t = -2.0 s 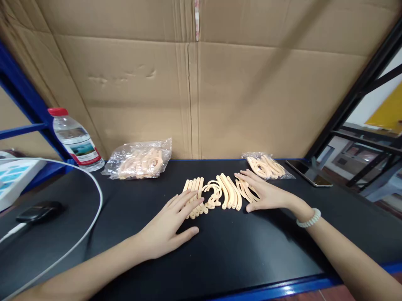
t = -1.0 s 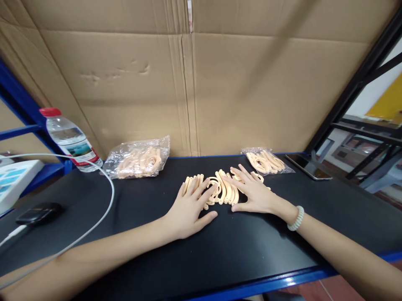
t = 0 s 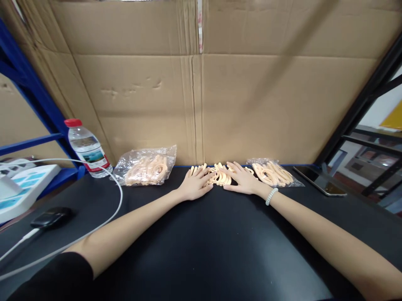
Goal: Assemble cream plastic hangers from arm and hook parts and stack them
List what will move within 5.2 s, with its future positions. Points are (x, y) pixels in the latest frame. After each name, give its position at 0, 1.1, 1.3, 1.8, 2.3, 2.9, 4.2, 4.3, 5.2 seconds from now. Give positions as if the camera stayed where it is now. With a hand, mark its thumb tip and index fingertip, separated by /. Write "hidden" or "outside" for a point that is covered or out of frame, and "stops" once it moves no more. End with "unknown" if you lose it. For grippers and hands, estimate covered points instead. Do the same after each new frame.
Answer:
cream hanger arm: hidden hidden hidden hidden (203, 162) (212, 184) (194, 211) (193, 204) (197, 203)
cream hanger hook: hidden hidden hidden (210, 173) (209, 168) (220, 194) (222, 192) stops
left hand: (213, 186)/(216, 173) (207, 188)/(206, 183) (205, 183)/(207, 185) (200, 175)/(205, 177) (206, 180)/(209, 180) (208, 199)/(196, 196) (217, 210)/(213, 209) (215, 206)/(211, 205) (215, 205)/(210, 205)
right hand: (224, 188)/(220, 170) (212, 179)/(210, 177) (212, 179)/(211, 181) (216, 176)/(209, 173) (208, 172)/(210, 173) (219, 177)/(224, 185) (215, 204)/(217, 203) stops

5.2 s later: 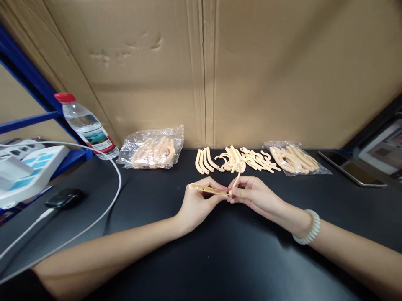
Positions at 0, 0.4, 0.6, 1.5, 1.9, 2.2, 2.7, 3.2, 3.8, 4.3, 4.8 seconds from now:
cream hanger arm: (209, 190) (207, 184) (206, 180) (202, 182) (200, 185) (198, 184) (194, 184) (194, 182) (201, 184) (202, 187) (203, 189)
cream hanger hook: (238, 177) (240, 178) (240, 179) (238, 178) (235, 177) (232, 173) (230, 173) (230, 173) (227, 174) (228, 185) (227, 190)
cream hanger arm: hidden hidden hidden hidden hidden hidden (238, 147) (243, 159) (254, 175) (251, 176) (251, 177)
left hand: (229, 193)/(224, 192) (231, 195)/(224, 192) (230, 191)/(223, 191) (232, 192)/(215, 191) (231, 195)/(211, 194) (228, 192)/(209, 192) (226, 190)/(211, 190) (227, 188)/(227, 178) (230, 198)/(230, 193) (231, 204)/(234, 201) (232, 207)/(235, 203)
right hand: (229, 191)/(231, 190) (228, 190)/(232, 191) (228, 190)/(232, 191) (227, 188)/(232, 186) (248, 157)/(243, 165) (235, 158)/(245, 166) (238, 155)/(246, 160) (242, 180)/(241, 178) (236, 192)/(232, 188) (237, 195)/(234, 195) (235, 199)/(234, 199)

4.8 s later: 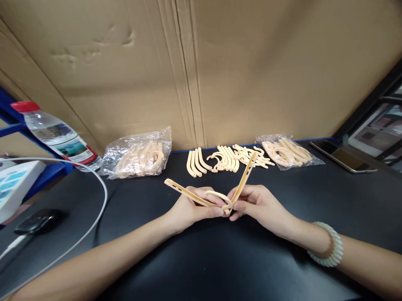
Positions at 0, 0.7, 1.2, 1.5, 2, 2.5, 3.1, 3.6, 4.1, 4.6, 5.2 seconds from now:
cream hanger arm: (193, 196) (193, 198) (191, 199) (191, 199) (190, 198) (210, 192) (208, 204) (207, 206) stops
cream hanger hook: (219, 195) (222, 181) (219, 177) (218, 176) (216, 175) (234, 173) (226, 180) stops
cream hanger arm: (244, 179) (246, 176) (248, 175) (249, 176) (250, 184) (254, 187) (249, 196) (251, 200) stops
left hand: (226, 214)/(228, 209) (229, 203)/(228, 199) (229, 200)/(227, 196) (228, 199)/(224, 196) (227, 200)/(224, 197) (200, 188)/(194, 179) (190, 207)/(188, 206) (185, 208)/(187, 208) (184, 205)/(186, 200) (185, 183)/(185, 182) (181, 182)/(180, 186)
right hand: (228, 205)/(227, 204) (227, 197)/(230, 197) (227, 193)/(228, 193) (225, 195)/(228, 194) (246, 178)/(246, 179) (261, 181)/(257, 176) (261, 193)/(259, 193) (264, 200)/(262, 197) (270, 197)/(264, 189) (279, 146)/(279, 150) (289, 143)/(290, 145)

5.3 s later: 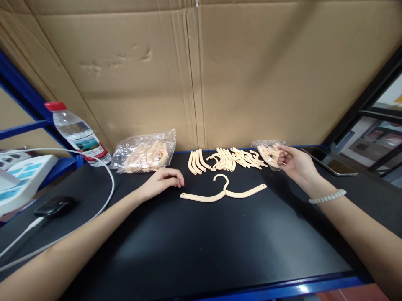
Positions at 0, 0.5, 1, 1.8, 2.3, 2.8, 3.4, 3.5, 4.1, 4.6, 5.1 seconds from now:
cream hanger arm: hidden hidden hidden hidden (205, 161) (205, 173) (211, 190) (210, 190) (206, 183) (197, 175) (193, 175)
cream hanger hook: hidden hidden hidden hidden hidden (228, 151) (231, 169) (233, 173) (228, 182) (231, 190) (236, 178)
left hand: (183, 182)/(183, 187) (187, 197)/(188, 195) (189, 184)/(188, 186) (208, 162)/(210, 155) (212, 163)/(213, 156) (206, 172)/(214, 168) (212, 185)/(220, 186) (210, 188)/(217, 174) (213, 189)/(212, 155) (221, 188)/(219, 181) (216, 186)/(213, 180)
right hand: (277, 146)/(278, 150) (265, 194)/(262, 189) (249, 167)/(250, 171) (222, 160)/(225, 156) (221, 158)/(225, 154) (231, 155)/(232, 154) (233, 164)/(234, 168) (232, 168)/(235, 172) (218, 201)/(219, 197) (223, 192)/(218, 195) (224, 188)/(226, 185)

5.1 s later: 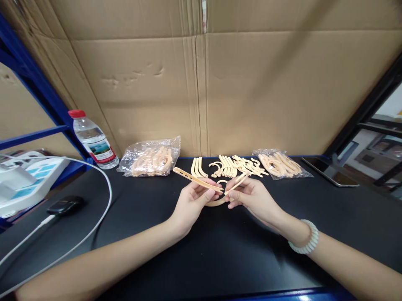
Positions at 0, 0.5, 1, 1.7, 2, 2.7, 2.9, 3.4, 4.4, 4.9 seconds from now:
cream hanger arm: (197, 180) (201, 185) (202, 190) (199, 189) (199, 187) (198, 192) (199, 194) (198, 185) (185, 180) (178, 175)
cream hanger hook: (237, 184) (235, 185) (236, 185) (237, 185) (236, 185) (236, 185) (238, 186) (241, 182) (215, 162) (205, 157)
left hand: (218, 191)/(215, 186) (223, 197)/(218, 193) (226, 203)/(222, 199) (226, 202)/(221, 200) (224, 199)/(219, 198) (222, 201)/(220, 200) (224, 202)/(222, 202) (225, 196)/(217, 193) (214, 186)/(211, 182) (208, 177)/(203, 175)
right hand: (226, 194)/(228, 191) (227, 198)/(226, 195) (227, 202)/(231, 200) (229, 205)/(233, 203) (228, 202)/(230, 201) (225, 200)/(229, 200) (223, 200)/(230, 200) (229, 193)/(226, 194) (247, 163)/(245, 168) (231, 170)/(236, 171)

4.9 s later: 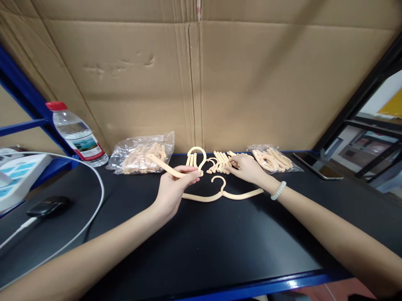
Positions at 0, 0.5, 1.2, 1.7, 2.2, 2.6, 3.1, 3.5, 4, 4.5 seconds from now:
cream hanger arm: (172, 171) (169, 171) (172, 174) (174, 176) (174, 176) (184, 185) (189, 193) (192, 194) (193, 196) (190, 199)
cream hanger hook: (200, 153) (196, 153) (201, 156) (204, 160) (204, 160) (215, 168) (220, 176) (221, 179) (226, 191) (219, 185)
cream hanger arm: hidden hidden hidden (233, 166) (238, 158) (235, 159) (236, 178) (237, 180) (240, 181) (244, 185)
left hand: (202, 173)/(197, 171) (199, 172)/(195, 171) (203, 176)/(199, 174) (206, 179)/(201, 177) (206, 180)/(201, 177) (215, 191)/(210, 186) (219, 204)/(215, 202) (219, 207)/(215, 205) (221, 216)/(219, 212) (222, 208)/(220, 207)
right hand: (225, 166)/(230, 167) (218, 160)/(219, 162) (227, 166)/(231, 164) (228, 166)/(232, 165) (239, 159)/(239, 164) (232, 174)/(234, 172) (227, 199)/(224, 192) (225, 202)/(223, 199) (224, 212)/(225, 206) (223, 205)/(226, 203)

